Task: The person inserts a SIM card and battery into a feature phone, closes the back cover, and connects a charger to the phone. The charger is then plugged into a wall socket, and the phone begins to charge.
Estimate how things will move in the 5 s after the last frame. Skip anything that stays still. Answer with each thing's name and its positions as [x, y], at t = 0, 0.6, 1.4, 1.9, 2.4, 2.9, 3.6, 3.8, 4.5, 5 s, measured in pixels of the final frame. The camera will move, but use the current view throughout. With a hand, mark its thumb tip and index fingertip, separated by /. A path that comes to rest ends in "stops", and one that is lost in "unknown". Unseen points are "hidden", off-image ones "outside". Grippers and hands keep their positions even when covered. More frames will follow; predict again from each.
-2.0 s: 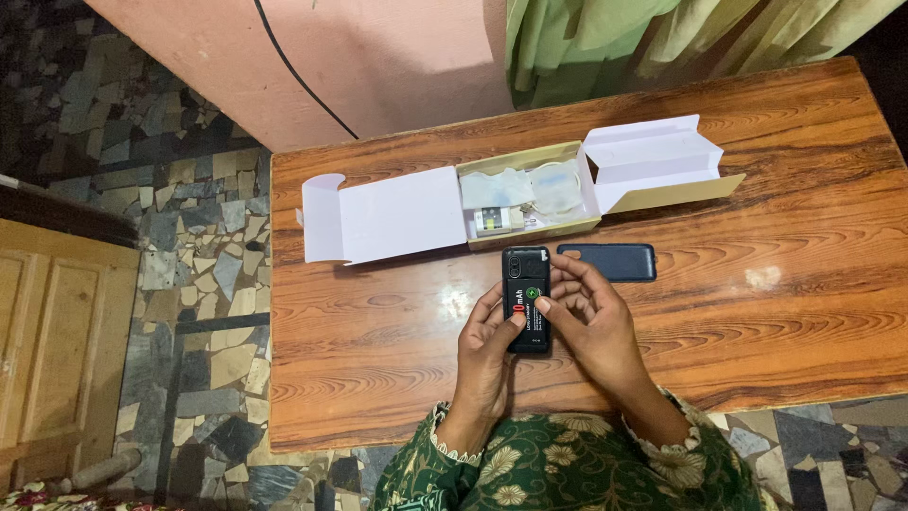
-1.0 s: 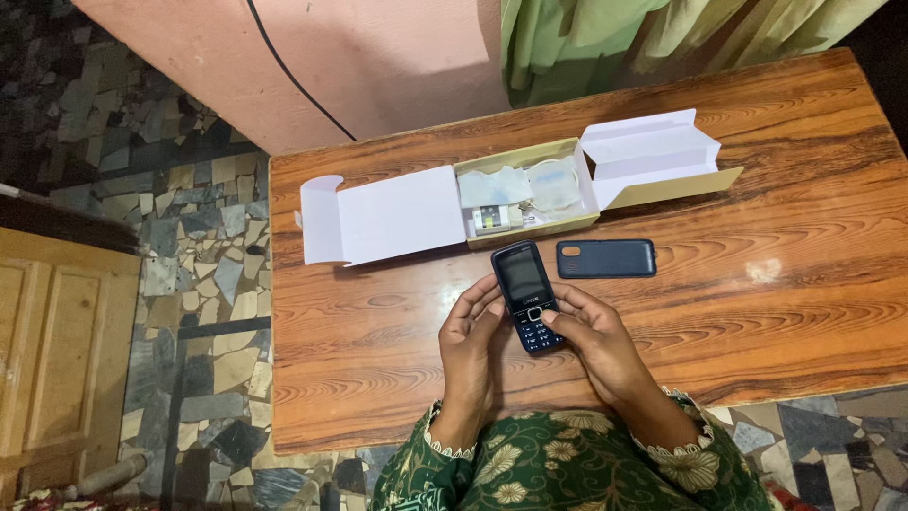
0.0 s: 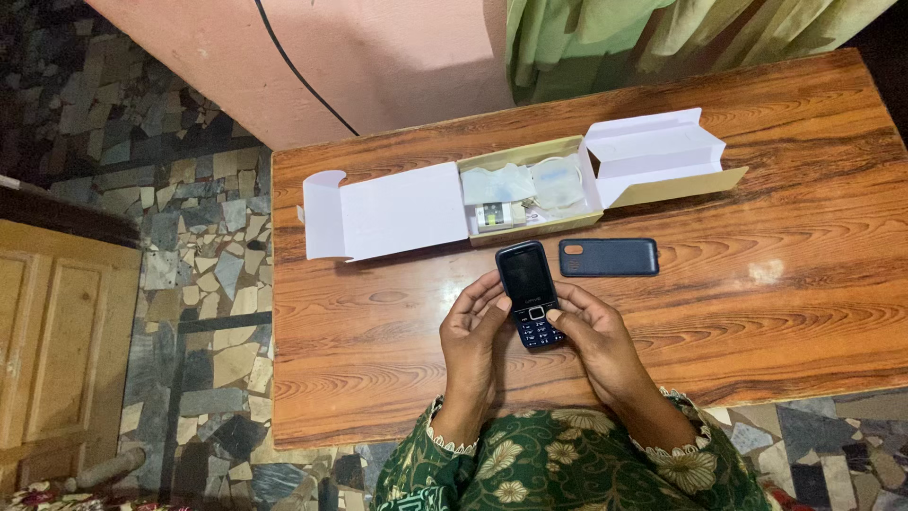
dark blue phone back cover: [609, 257] [609, 257] [609, 257] [609, 257] [609, 257] [609, 257] [536, 299] [530, 301] [529, 300] [520, 304]
left hand: [507, 302]/[499, 275] [508, 300]/[500, 273] [517, 302]/[508, 271] [517, 296]/[528, 278] [518, 300]/[510, 273] [490, 286]/[521, 270] [495, 287]/[534, 279] [496, 286]/[537, 270] [502, 291]/[537, 271] [521, 299]/[528, 275]
right hand: [552, 316]/[538, 290] [553, 313]/[539, 289] [555, 310]/[543, 284] [553, 313]/[550, 285] [545, 327]/[541, 300] [586, 292]/[593, 270] [562, 299]/[556, 288] [548, 307]/[550, 288] [522, 336]/[546, 281] [545, 304]/[554, 275]

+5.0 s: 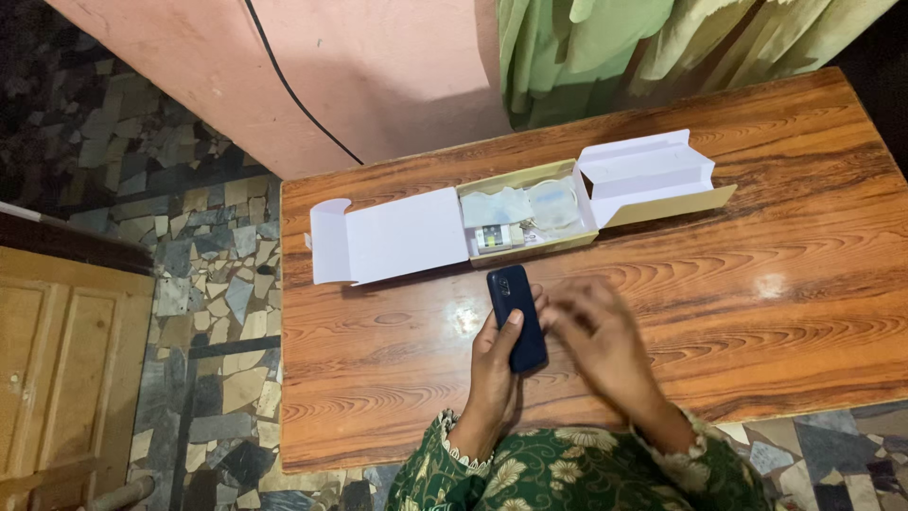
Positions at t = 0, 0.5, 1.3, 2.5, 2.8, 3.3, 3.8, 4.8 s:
dark keypad feature phone: [516, 318] [537, 330] [540, 326] [546, 310] [553, 311] [547, 316] [537, 314] [529, 321]
dark blue phone back cover: [518, 318] [539, 330] [540, 326] [549, 308] hidden hidden hidden hidden
left hand: [519, 313]/[526, 289] [543, 331]/[549, 310] [556, 338]/[552, 313] [534, 333]/[534, 313] [551, 358]/[544, 316] [534, 336]/[530, 306] [518, 329]/[523, 310] [511, 323]/[513, 305]
right hand: [543, 317]/[551, 288] [537, 287]/[521, 279] [544, 283]/[533, 272] [584, 282]/[573, 260] [577, 295]/[558, 282] [570, 296]/[557, 279] [561, 299]/[552, 283] [551, 303]/[548, 283]

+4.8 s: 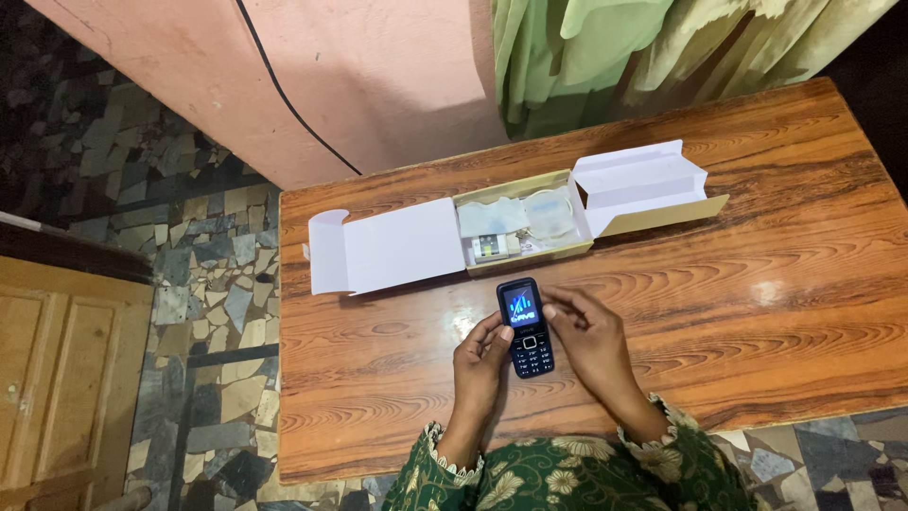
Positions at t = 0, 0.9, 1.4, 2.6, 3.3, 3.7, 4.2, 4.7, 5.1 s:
white charger adapter: [497, 246] [482, 244] [496, 223] [453, 314] stops
white USB cable: [549, 214] hidden hidden [529, 208] [547, 197] [550, 244] [545, 298] [543, 321] [559, 322]
left hand: [508, 330]/[510, 312] [496, 321]/[486, 307] [496, 321]/[486, 305] [443, 312]/[431, 298] [444, 310]/[421, 298] [476, 282]/[485, 263] [521, 322]/[521, 297] [523, 318]/[520, 317] [529, 323]/[543, 303]
right hand: [547, 310]/[545, 290] [496, 255]/[494, 235] [513, 239]/[505, 210] [521, 235]/[531, 224] [566, 203]/[568, 203] [591, 248]/[577, 238] [579, 284]/[567, 280] [566, 312]/[561, 298] [582, 313]/[569, 299]

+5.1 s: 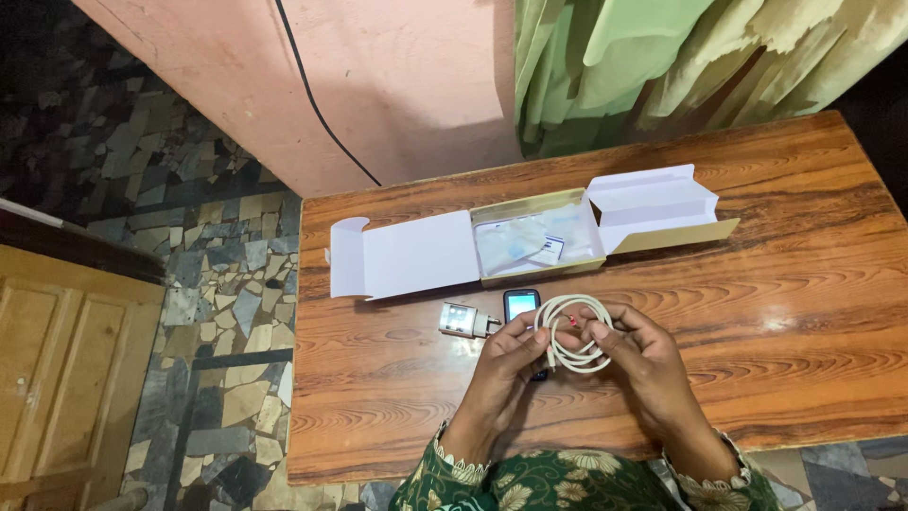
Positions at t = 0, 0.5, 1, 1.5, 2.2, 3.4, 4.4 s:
white USB cable: [575, 334] [608, 329] [606, 338] [602, 362] [644, 312] [648, 343] [667, 323]
left hand: [546, 333]/[558, 315] [551, 337]/[553, 317] [567, 344]/[554, 352] [589, 355]/[590, 332] [515, 330]/[511, 310] [277, 317]/[270, 301] [526, 335]/[522, 322]
right hand: [597, 326]/[583, 312] [626, 327]/[626, 304] [619, 342]/[619, 313] [610, 349]/[610, 326] [707, 308]/[703, 300] [851, 296]/[851, 288] [570, 338]/[565, 309]

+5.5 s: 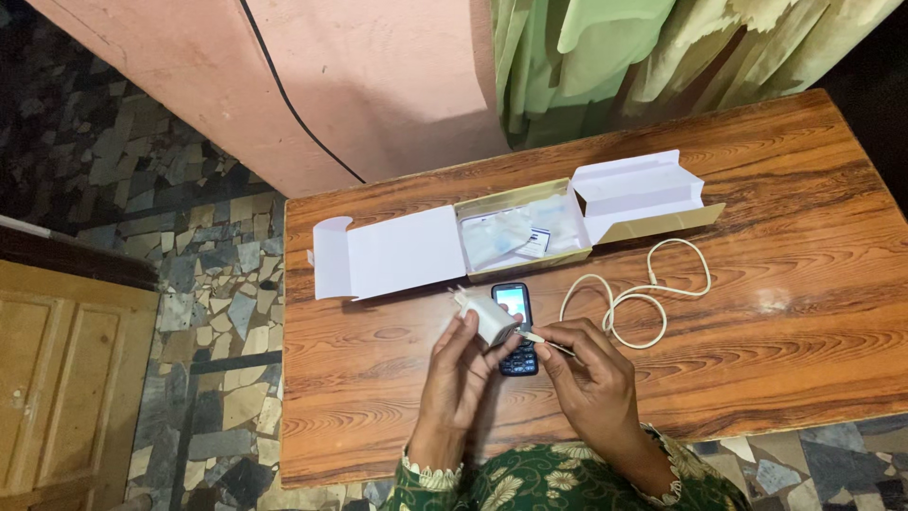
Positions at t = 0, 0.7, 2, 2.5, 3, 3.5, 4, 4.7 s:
white charger adapter: [487, 317] [501, 320] [507, 322] [489, 324] [498, 341] [519, 323] [494, 307] [440, 273]
white USB cable: [624, 302] [632, 305] [634, 309] [640, 307] [645, 324] [643, 323] [660, 330] [611, 359]
left hand: [471, 317]/[489, 306] [480, 315]/[502, 308] [492, 319]/[501, 312] [480, 319]/[501, 303] [500, 332]/[509, 320] [513, 331]/[491, 316] [506, 336]/[482, 311] [448, 332]/[432, 282]
right hand: [540, 350]/[539, 332] [539, 350]/[538, 333] [530, 355]/[526, 334] [538, 353]/[540, 328] [544, 369]/[549, 351] [536, 357]/[545, 320] [528, 377]/[515, 332] [454, 315]/[453, 262]

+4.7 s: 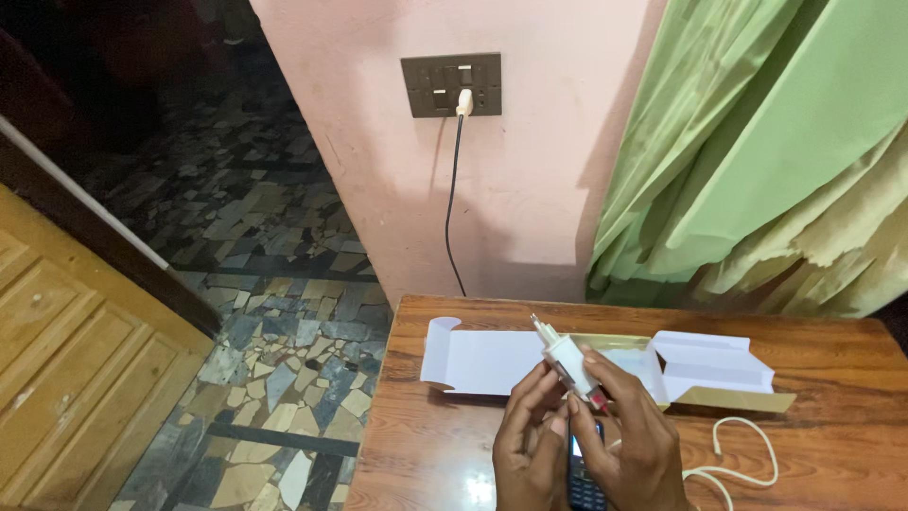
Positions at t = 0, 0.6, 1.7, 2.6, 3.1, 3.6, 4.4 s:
dark keypad feature phone: [585, 468] [585, 468] [585, 468] [585, 468] [554, 428] [532, 400] [528, 397]
white charger adapter: [569, 363] [567, 348] [574, 433] [499, 410] [494, 426] hidden hidden
white USB cable: [717, 473] [669, 406] [665, 437] [618, 483] outside [542, 488] [546, 467]
left hand: [559, 416]/[553, 370] [547, 476]/[553, 419] [571, 429]/[569, 420] [506, 411]/[500, 394] [575, 436]/[553, 407] [518, 378]/[544, 377] [514, 375]/[537, 375]
right hand: [574, 401]/[594, 357] [569, 382]/[583, 340] [561, 478]/[594, 439] [724, 408]/[724, 391] [614, 435]/[615, 420] [585, 436]/[593, 425] [567, 465]/[569, 432]

